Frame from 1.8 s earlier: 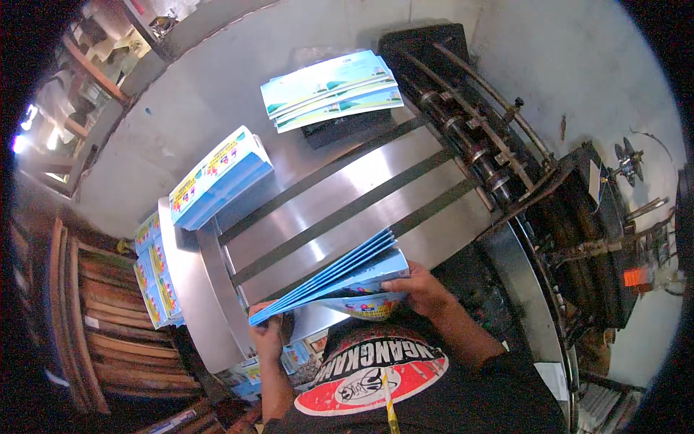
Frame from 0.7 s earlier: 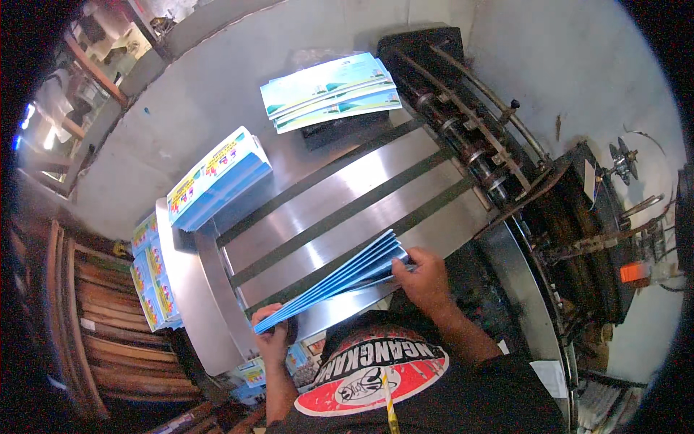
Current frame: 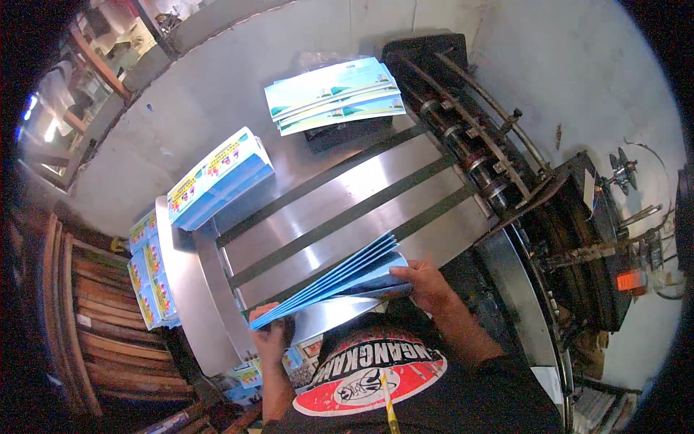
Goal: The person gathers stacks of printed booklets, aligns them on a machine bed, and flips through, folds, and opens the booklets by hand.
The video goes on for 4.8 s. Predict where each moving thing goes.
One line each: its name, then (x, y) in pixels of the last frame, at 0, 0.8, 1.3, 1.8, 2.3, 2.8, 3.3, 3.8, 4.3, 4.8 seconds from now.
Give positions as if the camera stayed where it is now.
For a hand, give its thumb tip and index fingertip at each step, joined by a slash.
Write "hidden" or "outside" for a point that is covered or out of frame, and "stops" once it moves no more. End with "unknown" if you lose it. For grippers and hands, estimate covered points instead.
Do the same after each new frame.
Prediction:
stack of blue printed booklets: (336, 281) (348, 278) (338, 285) (312, 285) (324, 304) hidden hidden hidden hidden hidden
left hand: (280, 317)/(272, 313) (288, 315)/(278, 314) (278, 334)/(265, 315) (319, 298)/(320, 259) (315, 309)/(337, 278) (320, 318)/(337, 282) (329, 302)/(337, 266) (325, 287)/(334, 252) (328, 280)/(339, 245) (326, 284)/(331, 249)
right hand: (390, 272)/(383, 274) (395, 280)/(381, 277) (400, 282)/(389, 274) (374, 254)/(363, 256) (383, 283)/(375, 277) (371, 281)/(364, 272) (378, 268)/(371, 262) (391, 271)/(384, 269) stops

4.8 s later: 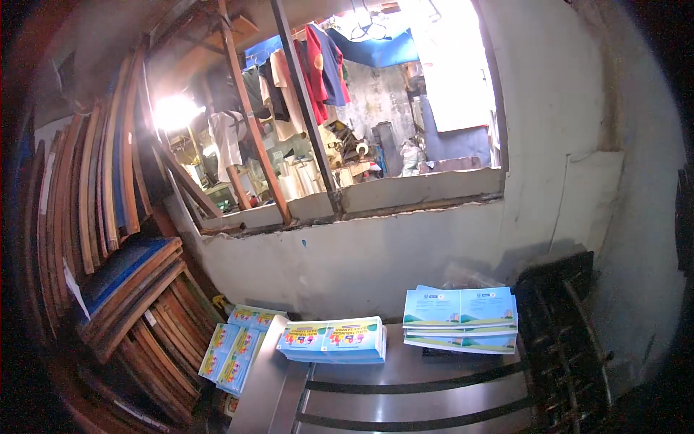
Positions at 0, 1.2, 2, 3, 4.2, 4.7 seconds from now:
right hand: outside outside outside/(506, 431) outside outside outside

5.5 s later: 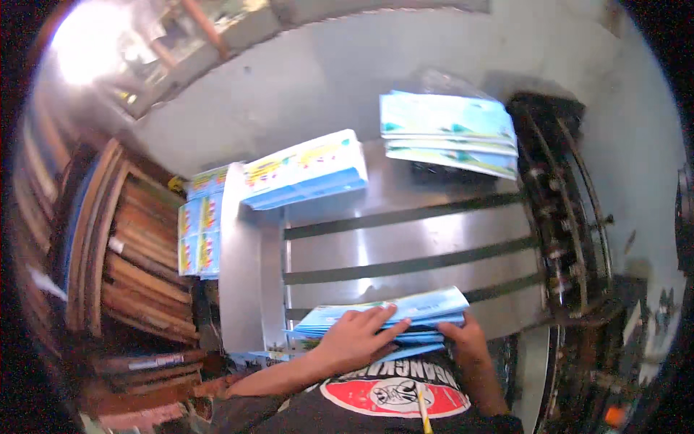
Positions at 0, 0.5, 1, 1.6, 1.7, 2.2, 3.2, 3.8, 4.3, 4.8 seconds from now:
stack of blue printed booklets: (385, 323) (352, 358) (379, 325) (401, 328) (400, 329) (394, 328) (413, 326) (410, 326) (402, 328) (398, 327)
left hand: (391, 347)/(408, 320) (362, 379)/(374, 358) (385, 330)/(383, 306) (397, 330)/(400, 310) (397, 331)/(400, 310) (394, 335)/(396, 308) (407, 350)/(418, 319) (406, 353)/(417, 322) (401, 354)/(413, 326) (399, 353)/(412, 327)
right hand: (438, 325)/(440, 312) (433, 355)/(434, 334) (447, 321)/(452, 300) (451, 342)/(468, 307) (439, 349)/(447, 318) (451, 333)/(468, 301) (458, 337)/(460, 323) (451, 337)/(451, 324) (443, 336)/(434, 337) (439, 337)/(429, 327)

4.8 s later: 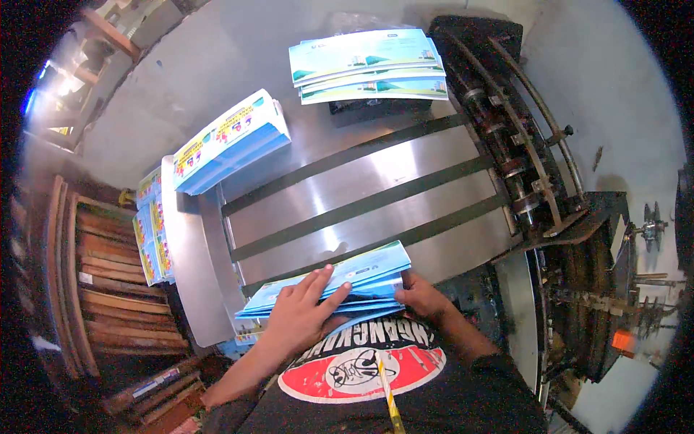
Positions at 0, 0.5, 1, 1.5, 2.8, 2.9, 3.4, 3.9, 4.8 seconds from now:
stack of blue printed booklets: (336, 289) (337, 290) (338, 288) (338, 289) (336, 297) (335, 297) (335, 290) (475, 262) (481, 389)
small stack of blue printed booklets: hidden hidden hidden hidden hidden hidden hidden (415, 189) (488, 282)
left hand: (343, 319)/(349, 286) (344, 323)/(350, 288) (344, 321)/(350, 288) (344, 320)/(351, 288) (348, 328)/(327, 272) (349, 327)/(328, 273) (327, 295)/(321, 260) (410, 181)/(419, 167) (473, 358)/(485, 341)
right hand: (389, 292)/(377, 282) (393, 292)/(382, 288) (391, 291)/(383, 281) (400, 289)/(386, 282) (391, 312)/(403, 271) (388, 313)/(399, 274) (387, 304)/(390, 287) (517, 298)/(520, 289) (481, 419)/(498, 412)

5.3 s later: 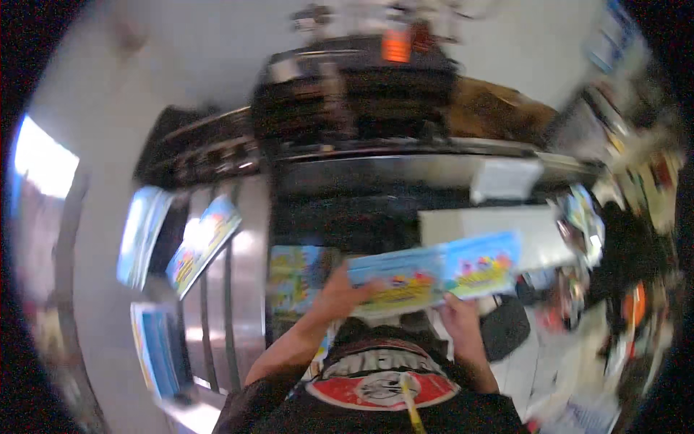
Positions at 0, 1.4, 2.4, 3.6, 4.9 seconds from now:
stack of blue printed booklets: (436, 276) (421, 238) (473, 224) (469, 238) (469, 238)
blue printed booklet: hidden (555, 274) (540, 227) (557, 253) (287, 231)
left hand: (377, 282)/(370, 262) (431, 214)/(426, 204) (486, 208)/(480, 196) (558, 283)/(558, 269) (542, 304)/(535, 295)
right hand: (447, 294)/(449, 280) (556, 284)/(557, 282) (541, 246)/(540, 228) (559, 235)/(554, 227) (544, 264)/(545, 243)

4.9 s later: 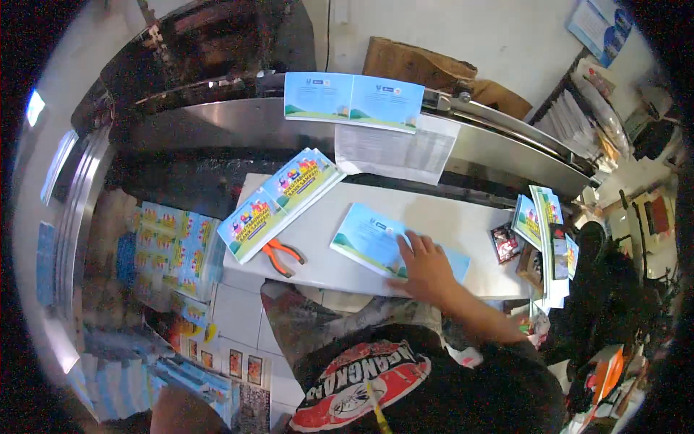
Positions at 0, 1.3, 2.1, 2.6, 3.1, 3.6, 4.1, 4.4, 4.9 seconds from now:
blue printed booklet: (352, 102) (352, 102) (352, 102) (352, 102) (352, 102) (352, 102) (352, 102) (352, 102) (65, 186)
blue printed booklet: (397, 248) (328, 46) (197, 116) stops
blue printed booklet: hidden (375, 272) (374, 283) (380, 76) (205, 116) stops
left hand: (214, 348)/(204, 315) (259, 340)/(249, 327) (280, 336)/(271, 326) (275, 336)/(268, 326) (278, 327)/(269, 318) (274, 339)/(266, 331) (248, 330)/(240, 322) (101, 225)/(82, 222) (84, 194)/(77, 190)
right hand: (387, 282)/(398, 240) (375, 65)/(359, 50) (392, 320)/(387, 287) (445, 95)/(428, 65) (370, 160)/(358, 149) (359, 224)/(356, 206) (352, 220)/(350, 201) (352, 223)/(350, 202) (322, 234)/(326, 212)

